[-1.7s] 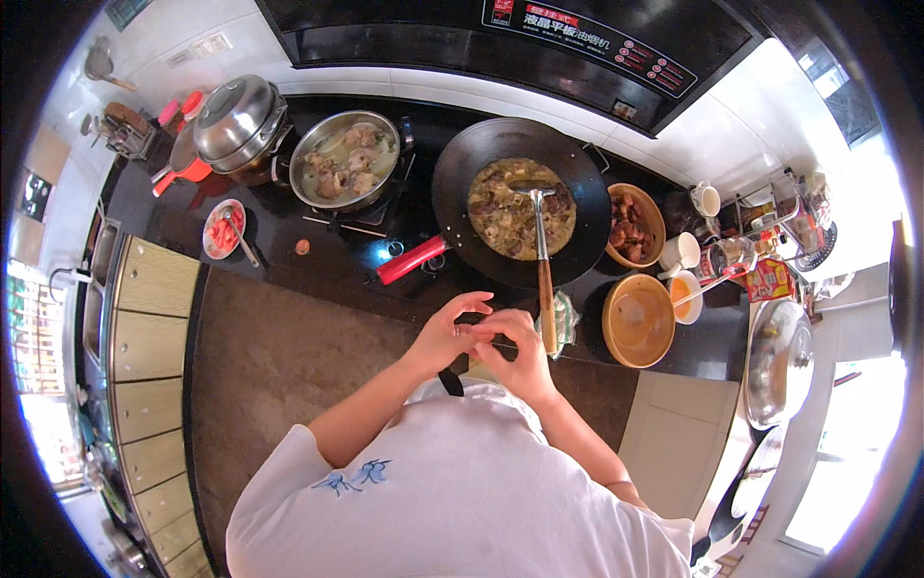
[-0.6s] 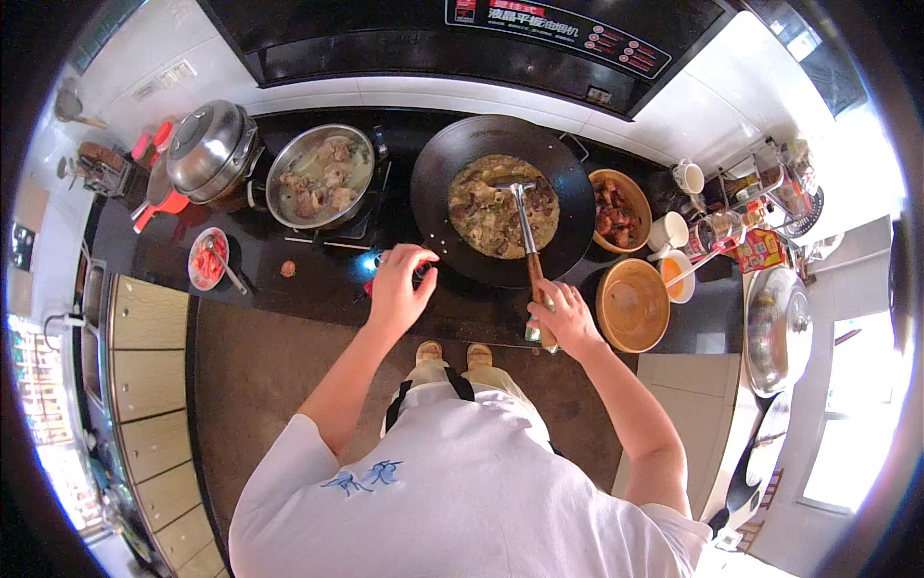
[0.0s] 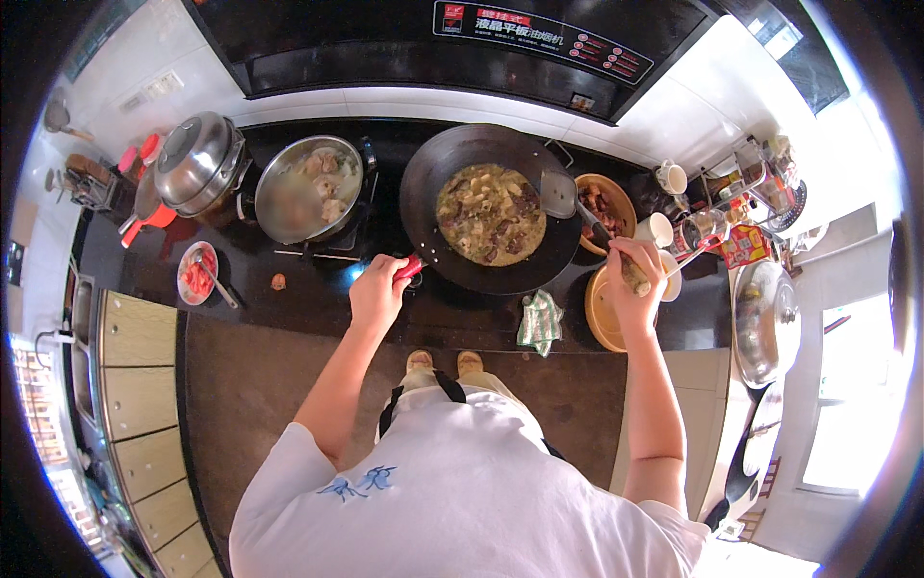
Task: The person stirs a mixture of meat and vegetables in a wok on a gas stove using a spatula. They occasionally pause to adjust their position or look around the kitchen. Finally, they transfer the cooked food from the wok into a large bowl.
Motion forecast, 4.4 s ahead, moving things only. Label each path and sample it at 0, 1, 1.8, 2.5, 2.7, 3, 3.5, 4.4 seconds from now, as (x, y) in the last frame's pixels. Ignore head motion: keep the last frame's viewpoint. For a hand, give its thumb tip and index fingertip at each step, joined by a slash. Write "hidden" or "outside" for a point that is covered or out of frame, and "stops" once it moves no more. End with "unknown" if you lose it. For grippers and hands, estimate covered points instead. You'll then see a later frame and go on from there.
metal spatula with wooden handle: (595, 228) (525, 256) (519, 293) (499, 239) (490, 230) (515, 272) (544, 298) (538, 246)
right hand: (614, 252)/(616, 245) (557, 303)/(554, 291) (547, 364)/(537, 347) (523, 307)/(510, 293) (520, 298)/(507, 285) (554, 339)/(542, 328) (580, 370)/(566, 357) (555, 304)/(544, 287)

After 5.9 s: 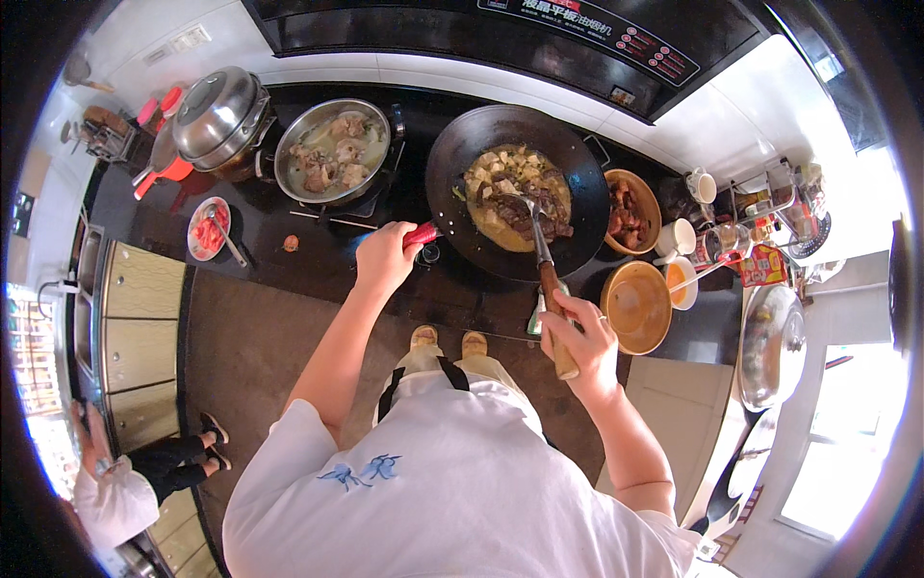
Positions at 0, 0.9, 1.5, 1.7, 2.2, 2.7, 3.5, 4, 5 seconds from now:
metal spatula with wooden handle: (544, 260) (599, 266) (589, 274) (586, 276) (608, 278) (663, 267) (672, 192) (638, 205) (572, 232)
large tan serving bowl: (637, 306) (637, 306) (637, 306) (637, 306) (637, 306) (634, 308) (604, 313) (452, 260) (479, 220)
left hand: (419, 244)/(412, 227) (439, 266)/(419, 240) (442, 259)/(427, 241) (436, 252)/(422, 239) (460, 304)/(448, 285) (604, 324)/(588, 302) (530, 345)/(511, 309) (396, 300)/(386, 271) (384, 273)/(380, 255)
right hand: (550, 331)/(547, 315) (592, 338)/(594, 333) (579, 343)/(582, 337) (574, 348)/(577, 342) (598, 351)/(606, 344) (682, 323)/(686, 320) (703, 178)/(700, 179) (665, 168)/(666, 180) (611, 249)/(598, 243)

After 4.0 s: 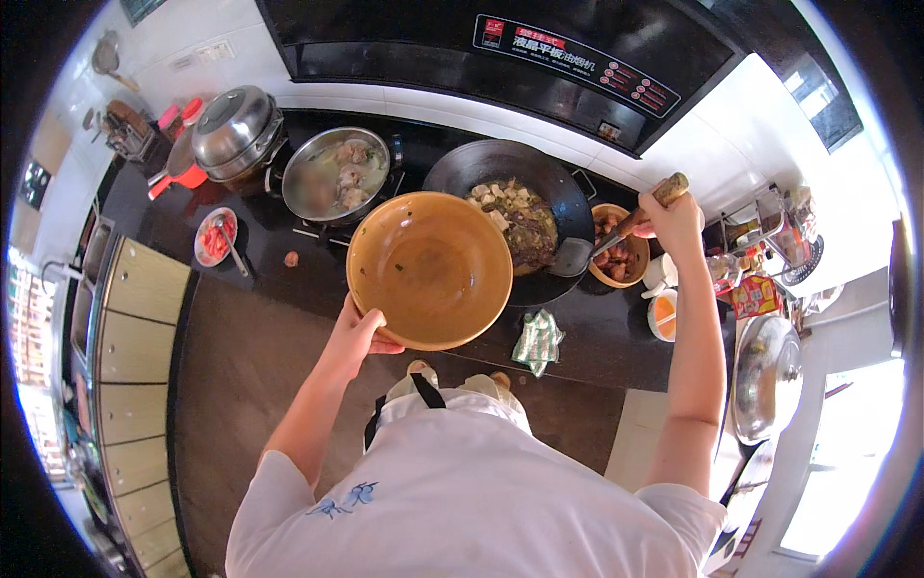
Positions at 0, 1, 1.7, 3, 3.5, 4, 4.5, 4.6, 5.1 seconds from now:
metal spatula with wooden handle: (618, 233) (557, 262) (584, 279) (555, 247) (609, 227) (625, 239) (574, 239) (559, 238) (568, 253)
large tan serving bowl: (429, 270) (451, 238) (418, 203) (473, 189) (465, 203) (428, 203) (425, 202) (425, 202) (425, 210)
left hand: (382, 314)/(375, 288) (372, 287)/(371, 272) (357, 219)/(358, 207) (423, 214)/(425, 203) (418, 224)/(418, 214) (370, 239)/(373, 226) (362, 247)/(362, 236) stops
right hand: (644, 195)/(646, 207) (595, 279)/(584, 274) (632, 304)/(620, 297) (593, 315)/(593, 294) (661, 297)/(657, 277) (648, 239)/(645, 236) (615, 245)/(608, 240) (601, 249)/(592, 245) (617, 273)/(603, 267)

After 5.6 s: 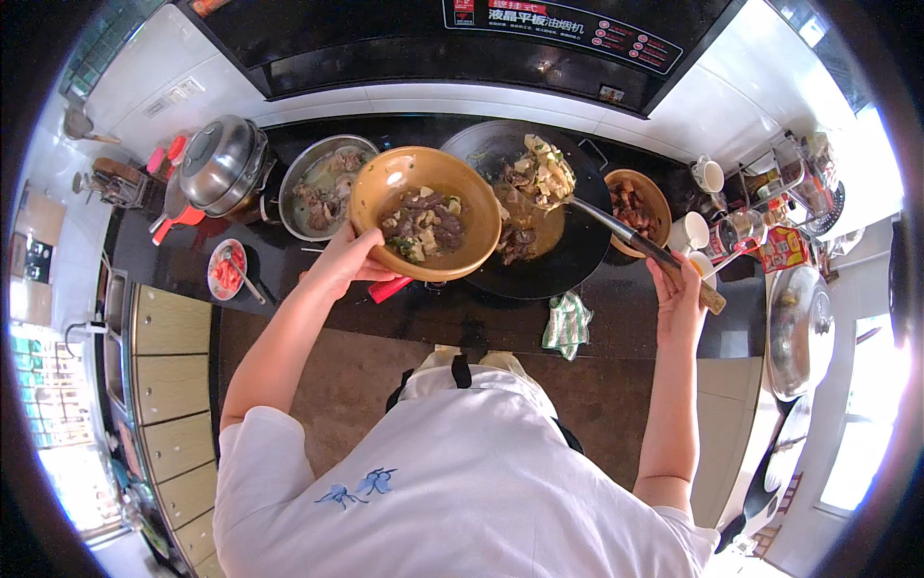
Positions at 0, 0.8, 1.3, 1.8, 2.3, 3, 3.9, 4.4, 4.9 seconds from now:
metal spatula with wooden handle: (624, 231) (595, 243) (634, 251) (571, 250) (576, 240) (613, 239) (715, 361) (720, 362) (702, 353)
large tan serving bowl: (424, 214) (480, 209) (427, 211) (407, 226) (409, 222) (449, 205) (631, 284) (644, 327) (629, 315)
left hand: (381, 237)/(379, 223) (438, 231)/(437, 220) (383, 242)/(382, 228) (357, 271)/(357, 258) (362, 264)/(362, 255) (415, 233)/(413, 219) (561, 298)/(557, 276) (591, 346)/(584, 328) (590, 341)/(579, 324)
right hand: (691, 262)/(673, 254) (632, 321)/(637, 297) (685, 231)/(678, 235) (617, 259)/(609, 256) (627, 259)/(615, 253) (690, 276)/(677, 263) (713, 431)/(716, 431) (742, 410)/(739, 399) (738, 400)/(732, 390)

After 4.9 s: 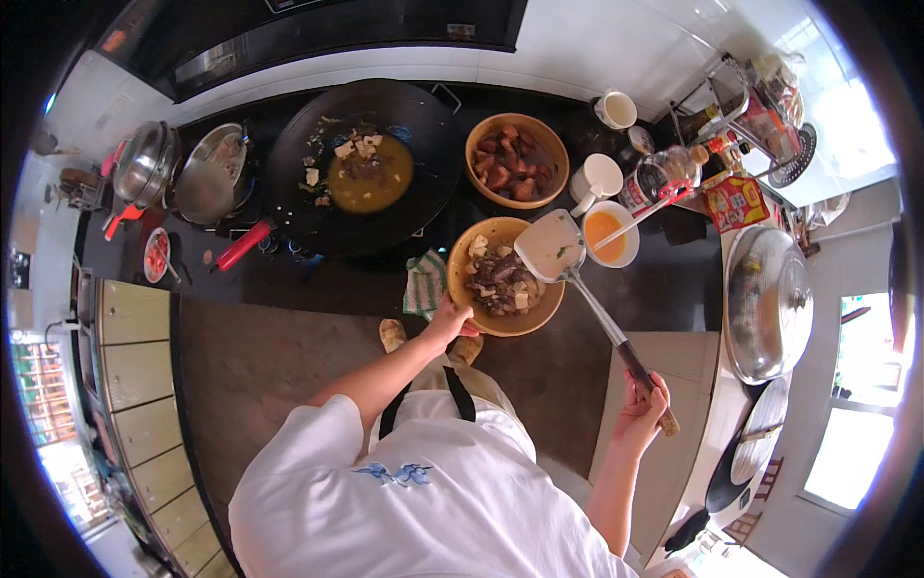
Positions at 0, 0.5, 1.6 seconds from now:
metal spatula with wooden handle: (606, 324) (475, 201) (340, 228)
left hand: (473, 308)/(466, 289) (470, 300)/(452, 288) (287, 248)/(290, 255)
right hand: (659, 388)/(652, 374) (524, 279)/(525, 258) (364, 291)/(367, 253)

